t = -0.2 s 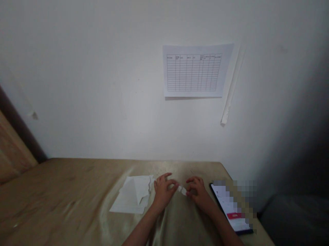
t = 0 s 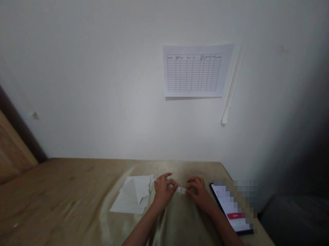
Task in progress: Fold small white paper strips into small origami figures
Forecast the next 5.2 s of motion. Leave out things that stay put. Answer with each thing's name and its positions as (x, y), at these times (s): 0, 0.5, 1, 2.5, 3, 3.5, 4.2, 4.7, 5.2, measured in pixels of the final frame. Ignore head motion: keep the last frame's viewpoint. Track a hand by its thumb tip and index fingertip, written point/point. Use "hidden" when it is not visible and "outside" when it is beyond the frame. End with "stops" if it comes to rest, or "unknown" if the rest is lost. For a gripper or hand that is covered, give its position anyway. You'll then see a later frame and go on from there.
small white origami crane: (181, 191) (183, 192) (184, 191) (184, 191) (184, 192) (184, 192) (183, 188) (186, 180) (209, 167)
left hand: (175, 186)/(176, 187) (179, 191)/(180, 190) (181, 194)/(181, 192) unknown
right hand: (187, 191)/(187, 192) (185, 191)/(187, 194) (186, 191)/(187, 194) (188, 191)/(189, 193) (188, 191)/(190, 194) (188, 191)/(190, 193) (190, 187)/(191, 190) (194, 180)/(193, 181) (216, 170)/(217, 171)

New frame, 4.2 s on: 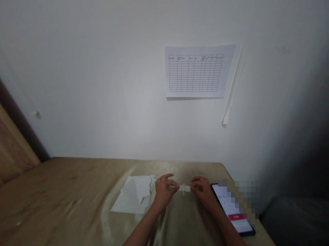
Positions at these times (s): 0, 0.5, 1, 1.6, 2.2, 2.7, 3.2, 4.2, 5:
small white origami crane: (185, 189) (187, 180) (210, 168) (211, 168) (212, 168) (215, 168) stops
left hand: (178, 187)/(178, 188) (176, 184)/(176, 182) (176, 185)/(177, 182) (175, 186)/(176, 183) (175, 186)/(176, 182) (175, 187)/(176, 183) (177, 196)/(178, 183) (151, 180)/(146, 179) (147, 182)/(147, 183)
right hand: (191, 187)/(192, 191) (195, 181)/(195, 182) (217, 170)/(218, 172) (217, 171)/(222, 176) (212, 172)/(217, 173) (215, 170)/(222, 174) (196, 181)/(195, 173) (190, 187)/(190, 177) (190, 187)/(190, 177)

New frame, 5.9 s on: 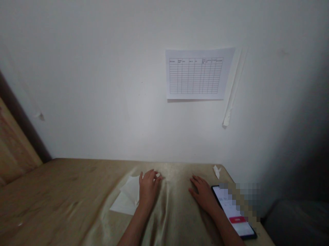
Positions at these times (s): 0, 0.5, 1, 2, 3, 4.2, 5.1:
small white paper square: (157, 176) (177, 186) (182, 192) (181, 194) (183, 193) (183, 191) (182, 189)
left hand: (160, 177)/(159, 176) (181, 194)/(183, 193) (179, 197)/(181, 188) (174, 197)/(177, 186) (175, 191)/(177, 180) (178, 208)/(179, 192) (175, 192)/(175, 186)
right hand: (190, 189)/(190, 179) (191, 188)/(190, 179) (194, 185)/(192, 177) (187, 195)/(182, 185) (188, 194)/(192, 180) (190, 202)/(188, 192) (190, 188)/(189, 190)

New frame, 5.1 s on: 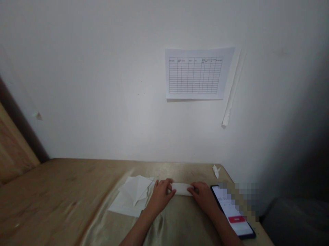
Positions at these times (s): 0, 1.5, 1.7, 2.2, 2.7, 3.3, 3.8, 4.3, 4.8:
left hand: (174, 192)/(175, 186) (175, 196)/(179, 191) (175, 195)/(179, 191) (174, 195)/(179, 190) (174, 195)/(178, 189) (177, 190)/(177, 191) (180, 194)/(177, 190) stops
right hand: (189, 188)/(189, 190) (189, 193)/(188, 189) (189, 193)/(189, 189) (189, 192)/(189, 189) (191, 189)/(189, 190) (191, 191)/(189, 189) (185, 193)/(186, 188) (191, 193)/(187, 187) (198, 196)/(188, 187)

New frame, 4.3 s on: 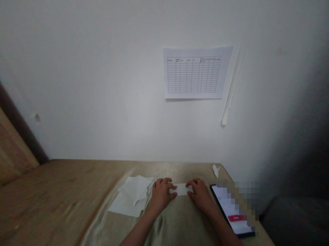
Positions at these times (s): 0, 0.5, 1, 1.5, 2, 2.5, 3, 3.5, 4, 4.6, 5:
right hand: (191, 192)/(187, 186) (198, 195)/(188, 186) (189, 190)/(187, 185) (185, 194)/(187, 186) (187, 194)/(187, 185) (193, 195)/(188, 185) (197, 193)/(188, 185) (186, 193)/(187, 185) (186, 194)/(187, 184) (190, 194)/(186, 185) (195, 195)/(187, 186)

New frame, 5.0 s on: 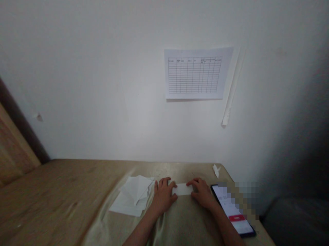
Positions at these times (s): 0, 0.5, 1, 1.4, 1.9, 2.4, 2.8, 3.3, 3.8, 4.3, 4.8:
small white paper square: (182, 189) (182, 189) (182, 189) (182, 189) (181, 189) (181, 193) (182, 193) (182, 195) (183, 194) (183, 202) (179, 189)
left hand: (175, 196)/(176, 187) (171, 197)/(176, 187) (174, 194)/(175, 183) (174, 195)/(174, 183) (174, 194)/(175, 182) (174, 195)/(177, 185) (176, 198)/(178, 185) (178, 190)/(179, 190) (178, 189)/(181, 200) (178, 202)/(183, 198) (178, 197)/(178, 187)
right hand: (195, 195)/(188, 186) (198, 195)/(188, 185) (191, 193)/(189, 182) (192, 194)/(190, 183) (193, 194)/(191, 186) (193, 194)/(189, 189) (193, 191)/(190, 189) (190, 192)/(189, 192) (190, 189)/(189, 197) (191, 202)/(187, 195) (188, 197)/(184, 191)

